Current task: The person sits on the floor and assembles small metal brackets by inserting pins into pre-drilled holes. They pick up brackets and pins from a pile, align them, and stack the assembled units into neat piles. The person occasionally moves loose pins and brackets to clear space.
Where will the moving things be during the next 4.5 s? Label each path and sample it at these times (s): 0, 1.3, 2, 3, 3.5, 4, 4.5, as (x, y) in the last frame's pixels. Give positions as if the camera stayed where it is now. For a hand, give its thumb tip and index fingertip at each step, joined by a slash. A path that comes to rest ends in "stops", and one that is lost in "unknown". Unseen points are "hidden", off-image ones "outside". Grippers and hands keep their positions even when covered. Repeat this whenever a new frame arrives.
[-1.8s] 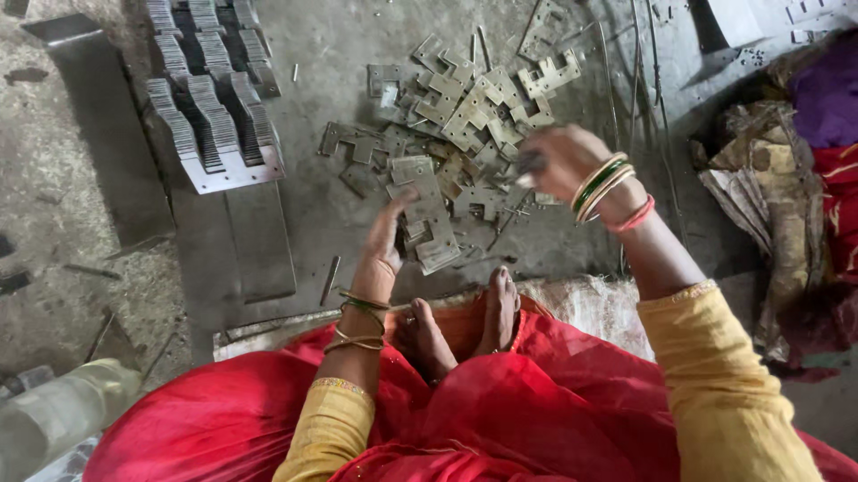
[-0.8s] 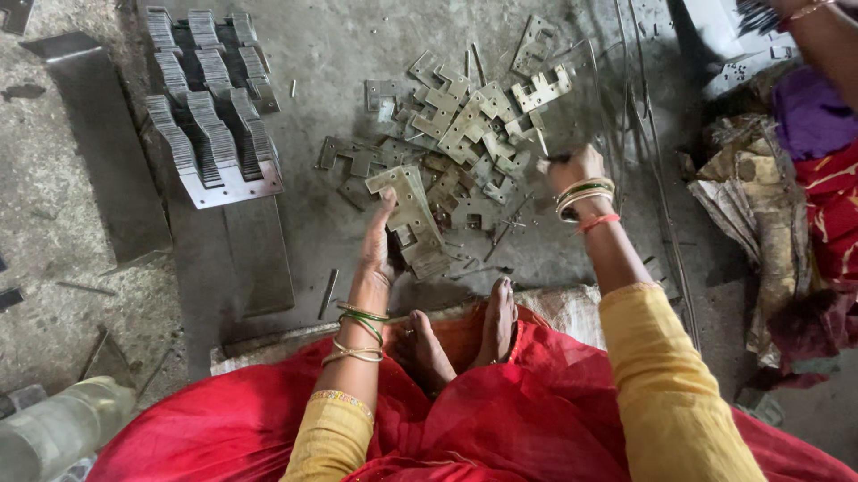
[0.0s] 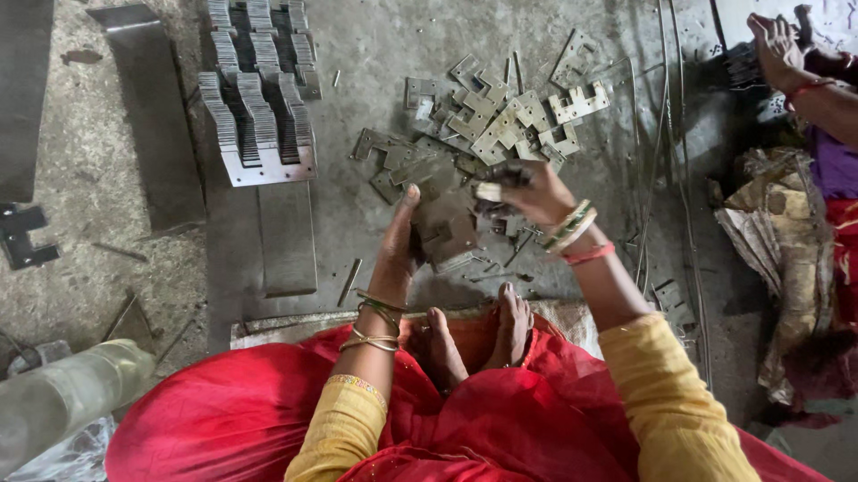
stack of E-shaped metal plates: (444, 221) (425, 222) (413, 224) (403, 223) (399, 231) (403, 226) (439, 231)
left hand: (410, 195)/(430, 192) (401, 194)/(431, 199) (388, 188)/(417, 189) (370, 197)/(406, 206) (352, 196)/(402, 197) (385, 203)/(396, 200) (411, 207)/(419, 199)
right hand: (497, 193)/(491, 186) (510, 183)/(490, 177) (485, 226)/(504, 209) (528, 153)/(531, 118) (524, 209)/(518, 191) (515, 185)/(538, 176) (484, 218)/(472, 196)

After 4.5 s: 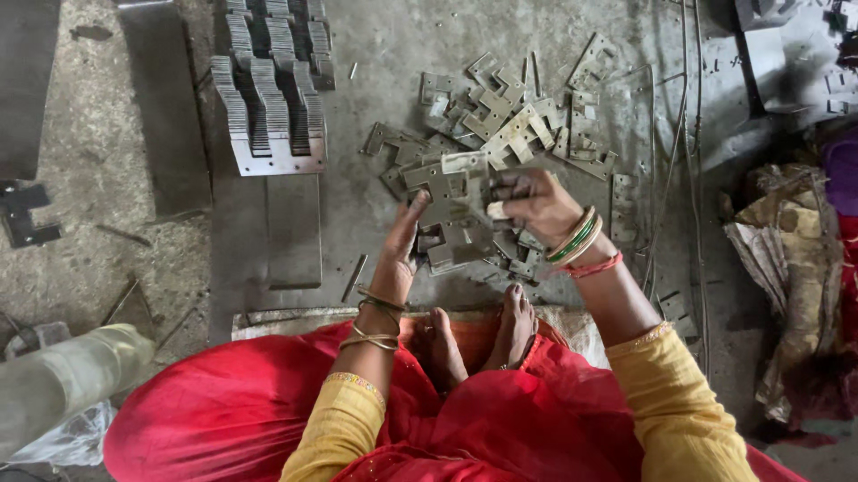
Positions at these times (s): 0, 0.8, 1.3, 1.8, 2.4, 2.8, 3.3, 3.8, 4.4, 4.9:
stack of E-shaped metal plates: (449, 221) (423, 212) (425, 216) (423, 225) (419, 219) (419, 218) (420, 215) (418, 210) (416, 214) (404, 206)
brass-toned E-shaped metal plate: (516, 137) (516, 137) (516, 137) (516, 137) (516, 137) (516, 137) (516, 137) (506, 118) (503, 149) hidden
grey E-shaped metal plate: hidden hidden hidden (494, 215) (489, 209) (480, 187) (417, 201) hidden hidden hidden
left hand: (422, 195)/(430, 186) (388, 178)/(427, 180) (405, 187)/(428, 188) (388, 194)/(391, 189) (399, 192)/(402, 188) (393, 189)/(420, 198) (401, 188)/(406, 182) (393, 182)/(420, 192) (386, 184)/(417, 188) (372, 187)/(406, 184)
right hand: (496, 211)/(486, 187) (523, 223)/(551, 197) (501, 190)/(507, 178) (521, 197)/(510, 176) (516, 220)/(497, 183) (505, 204)/(499, 183) (494, 207)/(498, 191) (514, 139)/(500, 104) (523, 161)/(513, 137) (471, 101)/(448, 74)

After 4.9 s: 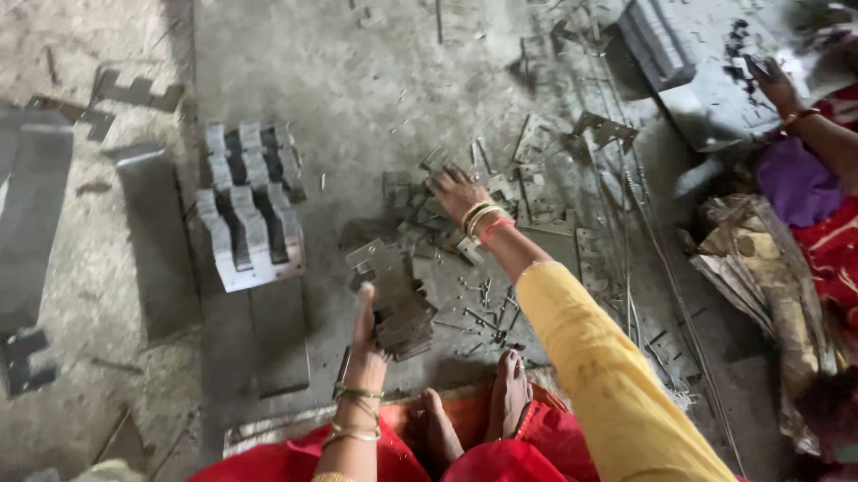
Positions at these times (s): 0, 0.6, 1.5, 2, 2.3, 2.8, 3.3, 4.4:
stack of E-shaped metal plates: (395, 301) (408, 307) (407, 305) (401, 308) (408, 310) (397, 302) (402, 305) (379, 312)
left hand: (364, 288)/(397, 280) (379, 283)/(409, 283) (385, 284)/(404, 283) (372, 285)/(398, 286) (376, 283)/(405, 280) (368, 285)/(409, 286) (370, 290)/(407, 286) (361, 297)/(382, 298)
right hand: (451, 197)/(428, 177) (488, 271)/(460, 255) (492, 256)/(485, 241) (491, 265)/(479, 242) (487, 279)/(461, 262) (482, 228)/(464, 216) (495, 217)/(499, 187) (452, 271)/(445, 256)

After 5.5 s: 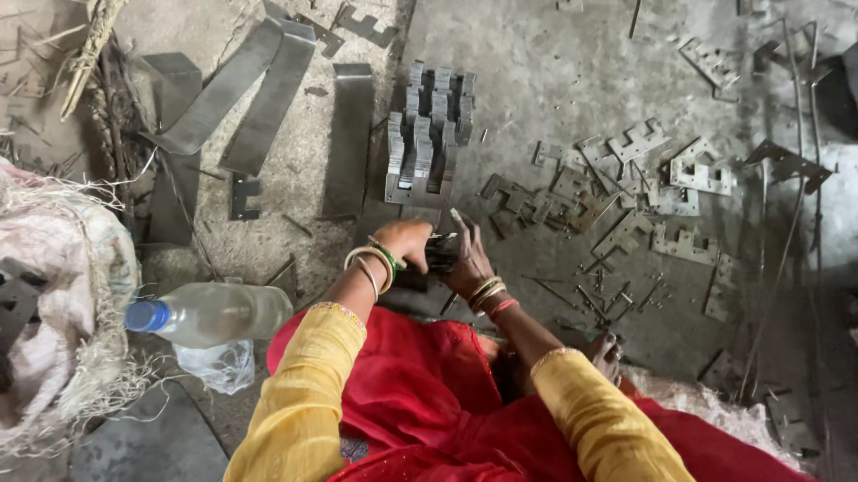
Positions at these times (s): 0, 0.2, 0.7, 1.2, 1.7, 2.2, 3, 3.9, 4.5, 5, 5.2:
stack of E-shaped metal plates: (436, 252) (418, 252) (414, 242) (409, 238) (415, 240) (425, 161) (461, 142) stops
short bent wire loop: (778, 274) (778, 274) (778, 274) (778, 274) (778, 274) (778, 274) (778, 274) (751, 237) (759, 208) (735, 182) (737, 160)
left hand: (430, 273)/(431, 238) (430, 233)/(412, 225) (365, 199)/(395, 199) (357, 199)/(382, 197) (385, 212)/(367, 209) (442, 235)/(416, 198) (442, 196)/(401, 171) (581, 158)/(566, 154) (505, 179)/(499, 172) (503, 189)/(498, 187) (510, 196)/(504, 194)
right hand: (431, 273)/(456, 211) (437, 273)/(446, 222) (421, 266)/(443, 204) (419, 268)/(432, 209) (415, 268)/(424, 219) (441, 186)/(424, 143) (707, 263)/(728, 259) (696, 317)/(711, 322) (720, 279)/(739, 273) (706, 255)/(715, 250) (700, 237)/(723, 223)

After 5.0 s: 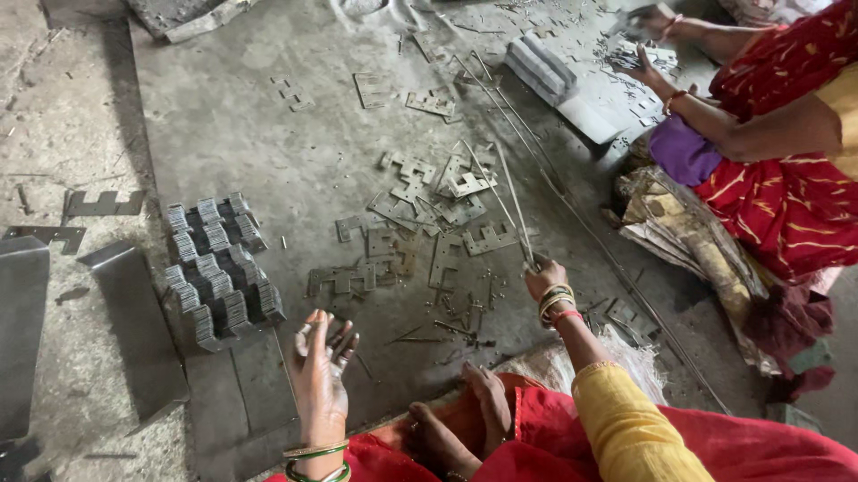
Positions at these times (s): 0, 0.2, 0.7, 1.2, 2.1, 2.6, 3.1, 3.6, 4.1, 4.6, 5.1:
short bent wire loop: (509, 205) (500, 188) (530, 112) (511, 106) (512, 110) (498, 114) (484, 127) (495, 140) (520, 156) (461, 236) (398, 244)
left hand: (322, 321)/(319, 315) (332, 323)/(330, 317) (339, 328)/(342, 325) (346, 324)/(350, 324) (347, 323)/(353, 324) (347, 323)/(352, 322) (346, 321)/(352, 320) (347, 322)/(352, 320) (351, 317)/(357, 315) (350, 318)/(354, 316) (357, 317)/(362, 315)
right hand: (526, 263)/(530, 254) (513, 252)/(523, 231) (526, 178)/(526, 175) (515, 176)/(517, 167) (511, 175)/(520, 164) (502, 175)/(506, 168) (501, 192)/(498, 175) (502, 187)/(504, 176) (532, 227)/(549, 215) (525, 254)/(544, 226) (620, 295)/(640, 283)

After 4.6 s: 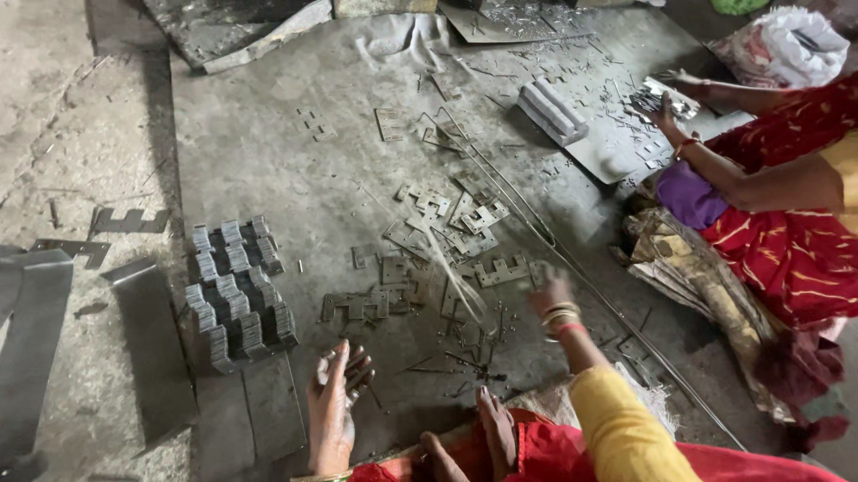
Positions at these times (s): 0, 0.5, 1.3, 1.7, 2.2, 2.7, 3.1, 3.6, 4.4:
short bent wire loop: (452, 272) (390, 277) (390, 277) (390, 277) (390, 277) (390, 277) (390, 277) (390, 277) (373, 275)
long looped wire: (563, 254) (556, 251) (542, 205) (536, 215) (527, 161) (524, 178) (532, 181) (544, 168) (544, 168)
left hand: (341, 350)/(347, 347) (349, 348)/(354, 347) (352, 350)/(355, 347) (355, 349)/(358, 348) (361, 350)/(362, 348) (356, 349)/(357, 346) (361, 350)/(363, 348) stops
right hand: (522, 287)/(542, 261) (618, 332)/(638, 320) (586, 303)/(618, 283) (610, 327)/(627, 329) (579, 262)/(590, 267) (568, 302)/(574, 292) (581, 311)/(585, 306) (605, 304)/(619, 292) (423, 315)/(436, 299)

